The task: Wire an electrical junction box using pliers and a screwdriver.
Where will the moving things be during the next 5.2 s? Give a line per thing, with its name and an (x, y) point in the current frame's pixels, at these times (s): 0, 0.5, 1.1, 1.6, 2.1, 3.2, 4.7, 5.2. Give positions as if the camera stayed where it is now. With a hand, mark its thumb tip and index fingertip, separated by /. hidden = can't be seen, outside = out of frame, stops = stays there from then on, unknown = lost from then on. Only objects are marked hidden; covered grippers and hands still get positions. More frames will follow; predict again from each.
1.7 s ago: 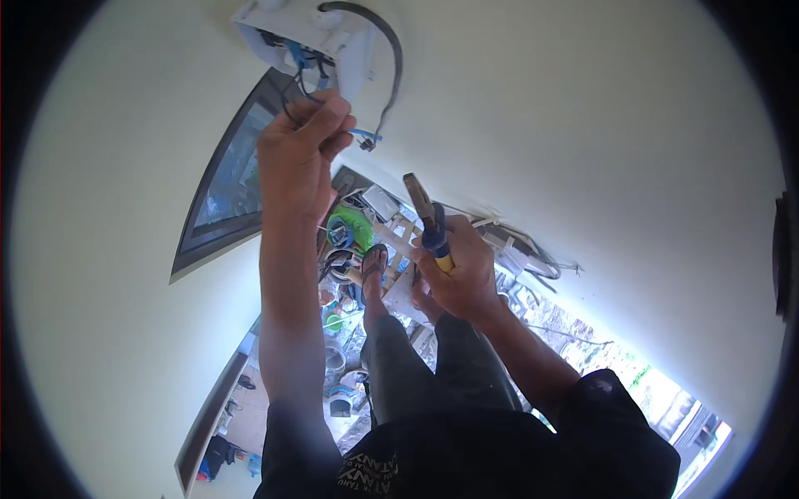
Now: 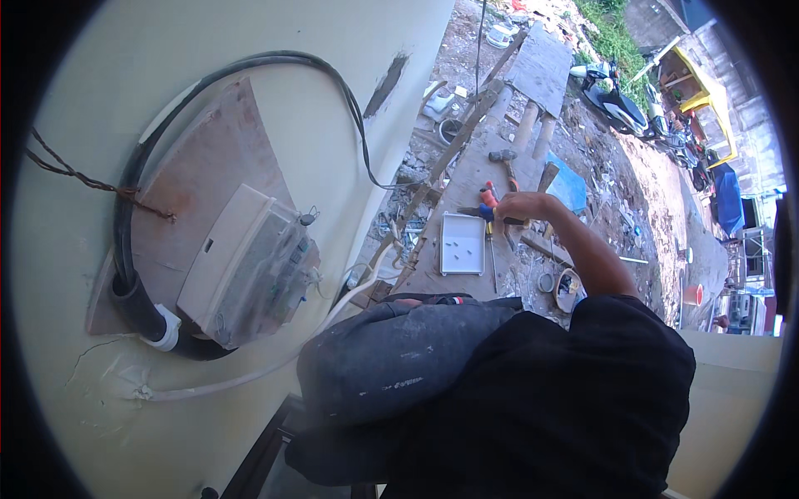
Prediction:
pliers with blue and yellow handles: (489, 213) (506, 177) hidden hidden hidden hidden hidden hidden
right hand: (502, 223)/(501, 230) (505, 190)/(513, 187) (406, 264)/(386, 248) unknown

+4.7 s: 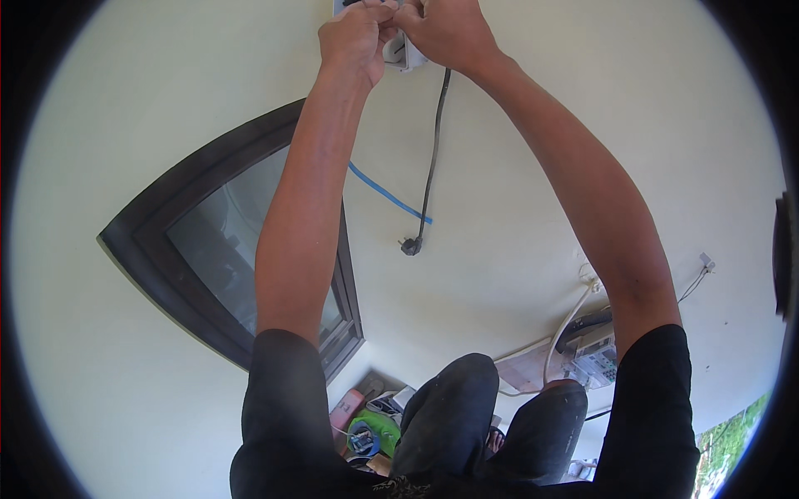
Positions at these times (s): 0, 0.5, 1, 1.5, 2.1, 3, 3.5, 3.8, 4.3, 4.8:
left hand: (380, 9)/(387, 9) (383, 2)/(391, 4) (385, 6)/(392, 6) outside outside outside outside outside outside outside
right hand: (403, 10)/(413, 16) (408, 7)/(424, 6) (423, 7)/(430, 4) (424, 14)/(440, 23) outside outside outside outside outside/(432, 3) outside

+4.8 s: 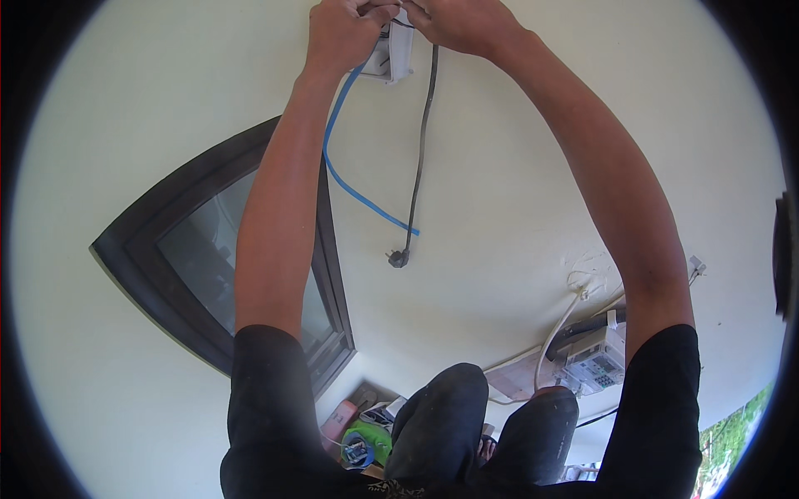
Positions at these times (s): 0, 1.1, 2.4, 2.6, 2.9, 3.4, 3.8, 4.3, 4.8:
right hand: (404, 2)/(418, 1) outside outside outside outside/(424, 9) outside (406, 17)/(415, 7) (395, 4)/(406, 11) outside/(417, 1)

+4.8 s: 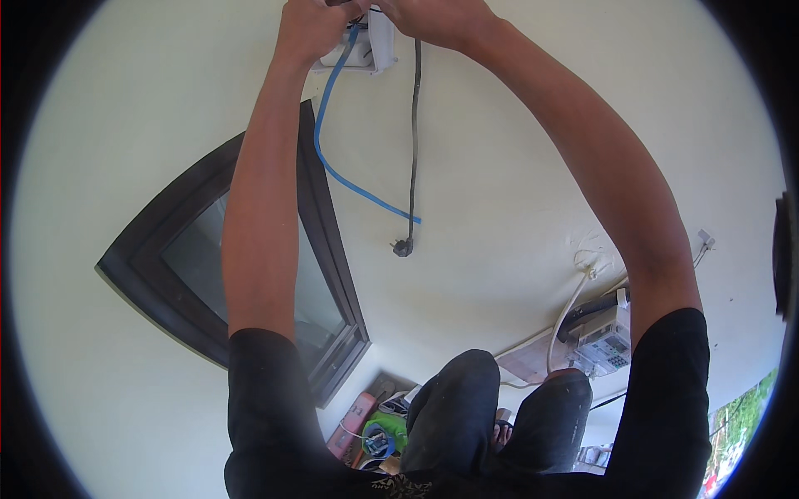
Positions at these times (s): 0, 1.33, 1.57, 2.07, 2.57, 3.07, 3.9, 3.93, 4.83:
right hand: outside outside outside outside outside outside outside outside (580, 443)/(571, 438)

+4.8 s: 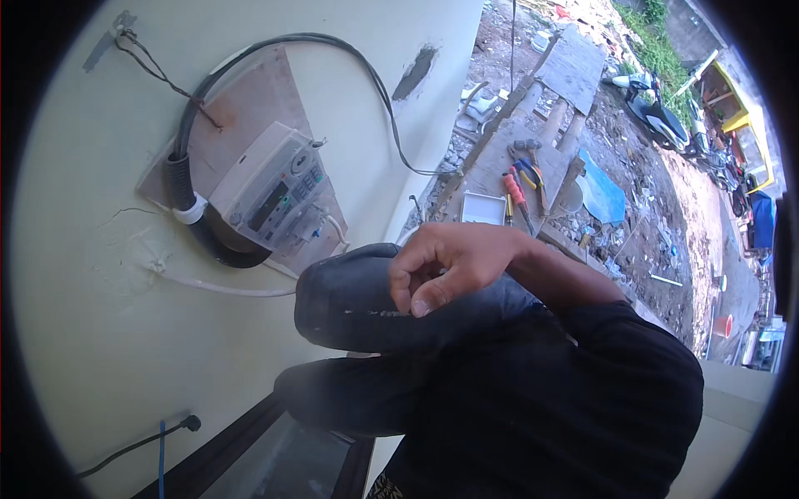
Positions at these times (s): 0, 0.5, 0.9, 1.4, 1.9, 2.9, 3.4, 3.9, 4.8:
right hand: (416, 312)/(408, 308) (541, 209)/(543, 208) (521, 178)/(530, 189) (421, 141)/(429, 141) (417, 160)/(417, 152) (514, 103)/(493, 100) (259, 372)/(318, 263) unknown

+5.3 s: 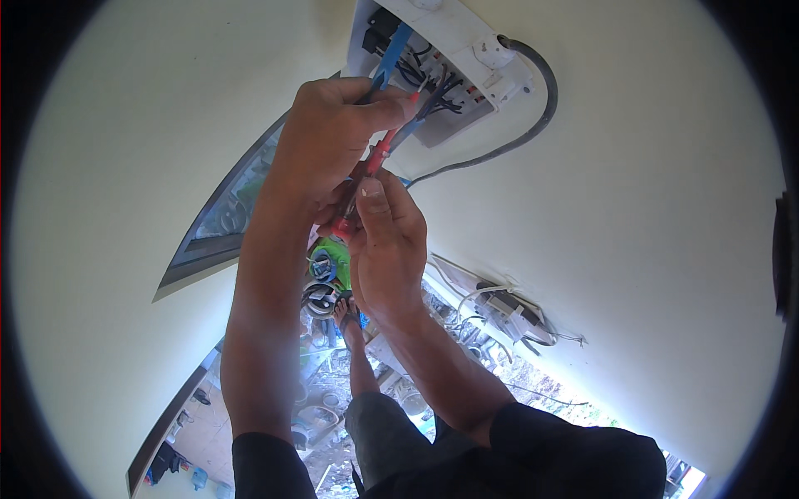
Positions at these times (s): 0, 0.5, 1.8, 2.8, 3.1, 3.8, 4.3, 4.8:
red and clear tester screwdriver: (376, 160) (375, 156) (364, 148) (365, 155) (366, 157) (367, 164) (360, 157) (336, 147)
blue cable with stripped wire ends: (380, 80) (382, 80) (395, 71) (399, 69) (396, 68) (394, 70) (386, 73) (381, 60)
left hand: (412, 106)/(403, 107) (409, 106)/(399, 117) (428, 95)/(399, 114) (426, 93)/(403, 107) (426, 85)/(406, 118) (407, 95)/(400, 126) (402, 85)/(381, 123) (404, 96)/(381, 114)
right hand: (374, 180)/(341, 176) (370, 174)/(341, 169) (359, 154)/(334, 150) (387, 151)/(360, 141) (391, 169)/(350, 143) (394, 174)/(348, 144) (382, 165)/(345, 134) (341, 158)/(329, 128)

